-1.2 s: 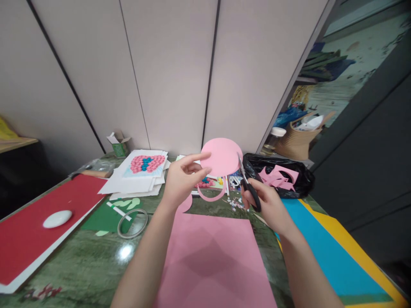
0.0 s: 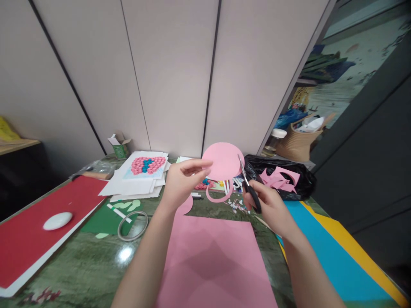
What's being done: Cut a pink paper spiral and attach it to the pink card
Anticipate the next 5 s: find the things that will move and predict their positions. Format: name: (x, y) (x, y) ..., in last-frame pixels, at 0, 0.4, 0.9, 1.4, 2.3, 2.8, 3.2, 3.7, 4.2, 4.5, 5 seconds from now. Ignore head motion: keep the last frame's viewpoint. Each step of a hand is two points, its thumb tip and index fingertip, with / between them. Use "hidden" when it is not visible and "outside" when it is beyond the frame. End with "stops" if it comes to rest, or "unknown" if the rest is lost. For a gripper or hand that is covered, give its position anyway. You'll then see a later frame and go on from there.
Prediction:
left hand: (210, 171)/(210, 165) (207, 168)/(208, 161) (210, 170)/(207, 155) (212, 174)/(212, 159) (208, 168)/(209, 163) (210, 171)/(208, 156) (213, 175)/(212, 159) (212, 174)/(213, 160) (210, 170)/(211, 165) (209, 169)/(209, 163) (213, 173)/(211, 158)

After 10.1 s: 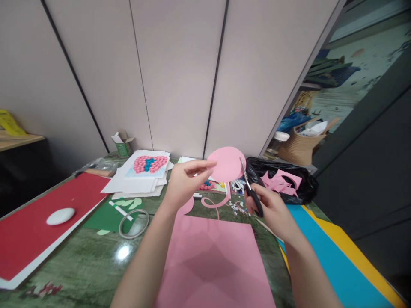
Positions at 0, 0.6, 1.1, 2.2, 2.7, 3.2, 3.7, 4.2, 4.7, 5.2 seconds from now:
left hand: (212, 171)/(214, 165) (215, 174)/(215, 158) (218, 177)/(219, 166) (216, 174)/(214, 156) (217, 179)/(218, 159) (217, 177)/(219, 166) (213, 173)/(216, 165) (215, 173)/(215, 158) (218, 177)/(218, 161) (218, 177)/(220, 162)

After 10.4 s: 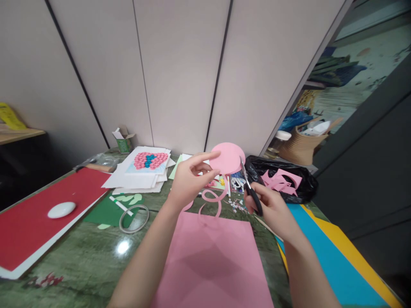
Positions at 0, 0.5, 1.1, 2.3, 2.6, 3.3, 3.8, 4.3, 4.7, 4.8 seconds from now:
left hand: (219, 172)/(219, 155) (220, 176)/(224, 160) (219, 174)/(222, 165) (217, 170)/(216, 158) (219, 174)/(220, 161) (217, 169)/(219, 164) (217, 170)/(217, 158) (221, 174)/(222, 159) stops

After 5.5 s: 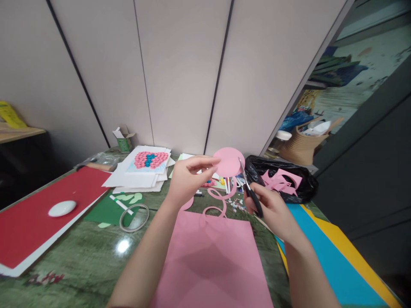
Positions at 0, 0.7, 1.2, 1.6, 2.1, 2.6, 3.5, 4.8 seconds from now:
right hand: (248, 199)/(252, 206) (245, 198)/(247, 204) (244, 197)/(247, 202) (247, 199)/(249, 204) (248, 199)/(250, 204) (244, 197)/(246, 203) stops

